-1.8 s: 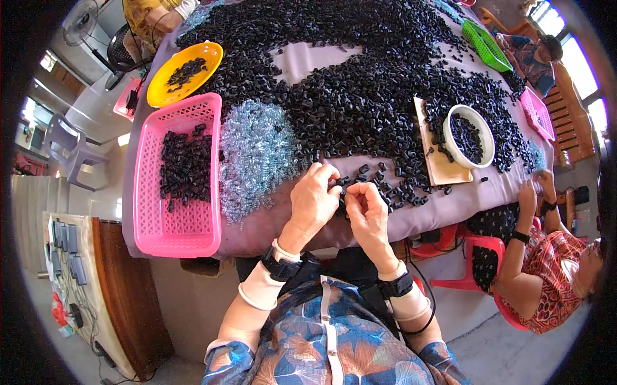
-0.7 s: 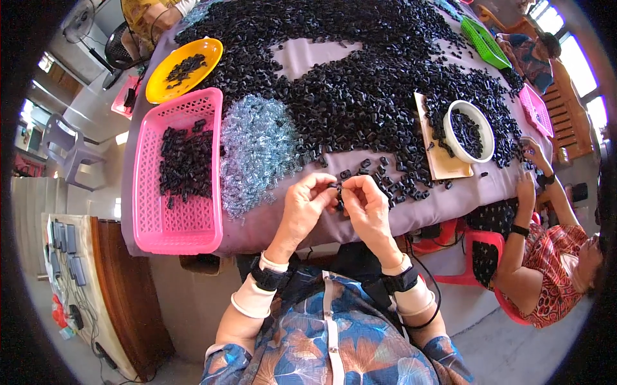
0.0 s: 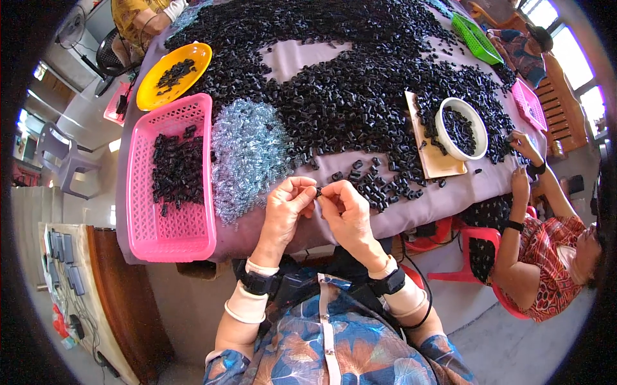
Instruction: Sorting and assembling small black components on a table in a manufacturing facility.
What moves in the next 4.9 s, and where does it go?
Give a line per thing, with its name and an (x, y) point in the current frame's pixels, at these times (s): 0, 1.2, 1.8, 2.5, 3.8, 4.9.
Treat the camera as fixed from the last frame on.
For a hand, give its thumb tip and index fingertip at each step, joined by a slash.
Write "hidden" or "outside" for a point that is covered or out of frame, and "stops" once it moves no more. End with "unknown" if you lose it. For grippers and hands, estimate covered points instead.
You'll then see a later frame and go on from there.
small black plastic cap: (318, 192) (314, 189) (315, 188) (318, 192) (306, 197) (275, 185)
left hand: (312, 187)/(312, 184) (306, 184)/(310, 180) (307, 184)/(309, 181) (312, 188)/(315, 183) (296, 191)/(302, 185) (280, 189)/(274, 176)
right hand: (322, 199)/(324, 194) (356, 162)/(354, 157) (324, 190)/(323, 186) (321, 199)/(321, 195) (298, 208)/(297, 190) (303, 210)/(304, 191)

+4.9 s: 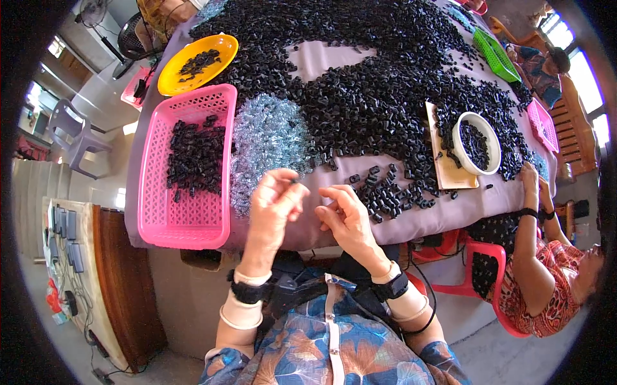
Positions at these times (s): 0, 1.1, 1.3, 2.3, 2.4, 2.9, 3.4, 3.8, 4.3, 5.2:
small black plastic cap: hidden hidden hidden hidden hidden hidden (327, 175) (333, 188) (329, 187) (327, 189)
left hand: (299, 185)/(294, 173) (297, 177)/(294, 174) (298, 180)/(295, 178) (315, 194)/(317, 191) (313, 194)/(314, 193) (326, 174)/(324, 167) (330, 174)/(327, 167) (332, 193)/(331, 183) (327, 189)/(329, 179) (324, 184)/(325, 182)
right hand: (319, 208)/(322, 190) (320, 215)/(315, 210) (320, 215)/(315, 211) (319, 201)/(319, 198) (318, 202)/(319, 199) (341, 199)/(343, 195) (344, 199)/(344, 194) (344, 193)/(344, 188) (335, 200)/(337, 196) (333, 193)/(334, 191)

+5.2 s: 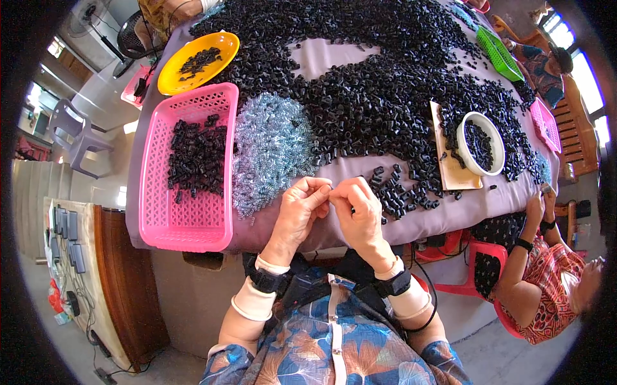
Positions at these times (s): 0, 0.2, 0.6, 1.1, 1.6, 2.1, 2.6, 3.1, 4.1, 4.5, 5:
right hand: (336, 194)/(337, 192) (336, 197)/(336, 190) (342, 175)/(348, 150) (357, 200)/(357, 183) (366, 183)/(365, 169) (356, 185)/(351, 171) (372, 199)/(372, 192) (373, 198)/(374, 191) (385, 179)/(383, 173) (329, 284)/(318, 276) (322, 259)/(322, 257)

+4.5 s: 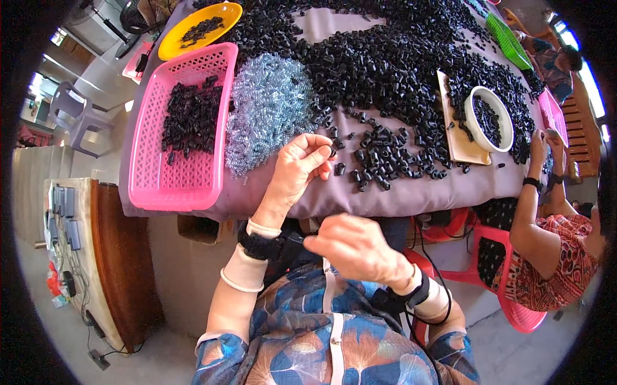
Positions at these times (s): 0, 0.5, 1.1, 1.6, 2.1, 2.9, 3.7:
small black plastic cap: (333, 152) (332, 153) (332, 160) (330, 165) (327, 167) (329, 163) (330, 159)
left hand: (325, 148)/(328, 143) (324, 149)/(328, 144) (325, 158)/(330, 153) (324, 164)/(329, 158) (320, 165)/(324, 160) (324, 160)/(327, 157) (328, 157)/(334, 148)
right hand: (326, 251)/(313, 240) (320, 230)/(320, 228) (302, 173)/(296, 167) (298, 164)/(296, 157) (306, 164)/(307, 155) (344, 181)/(347, 166) (349, 224)/(347, 213)

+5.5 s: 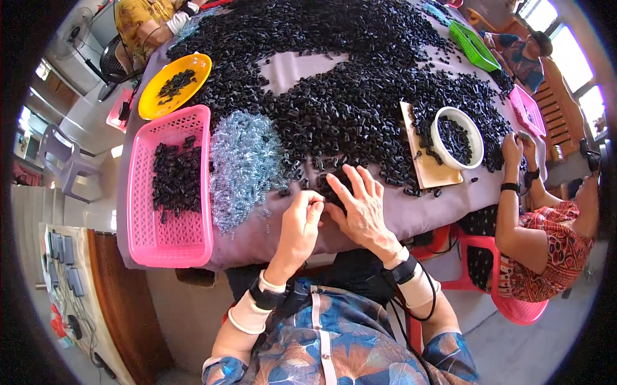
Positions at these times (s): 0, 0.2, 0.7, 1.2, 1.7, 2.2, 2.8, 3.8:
handful of black plastic caps: (339, 183) (337, 183) (337, 175) (339, 139) (270, 92) hidden hidden hidden
left hand: (320, 203)/(321, 202) (323, 219)/(324, 215) (336, 228)/(335, 222) (337, 228)/(337, 221) (342, 236)/(343, 225) (339, 236)/(341, 227) (334, 228)/(335, 222) (323, 221)/(323, 217)
right hand: (332, 206)/(333, 176) (333, 202)/(332, 178) (334, 187)/(333, 179) (320, 138)/(318, 135) (265, 72)/(263, 75) (232, 74)/(237, 67) (313, 106)/(309, 96) (372, 189)/(379, 170)

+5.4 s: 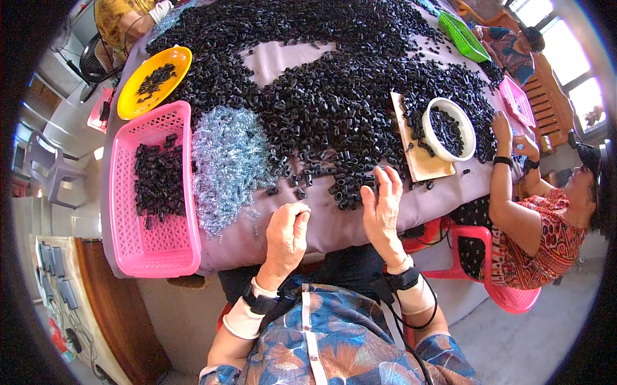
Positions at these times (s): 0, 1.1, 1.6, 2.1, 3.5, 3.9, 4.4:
handful of black plastic caps: (351, 189) (341, 176) (343, 177) (317, 125) hidden hidden hidden
right hand: (364, 188)/(380, 170) (330, 178)/(337, 161) (331, 173)/(338, 169) (308, 100)/(304, 107) (249, 92)/(249, 76) (375, 178)/(372, 173) (347, 186)/(342, 183)

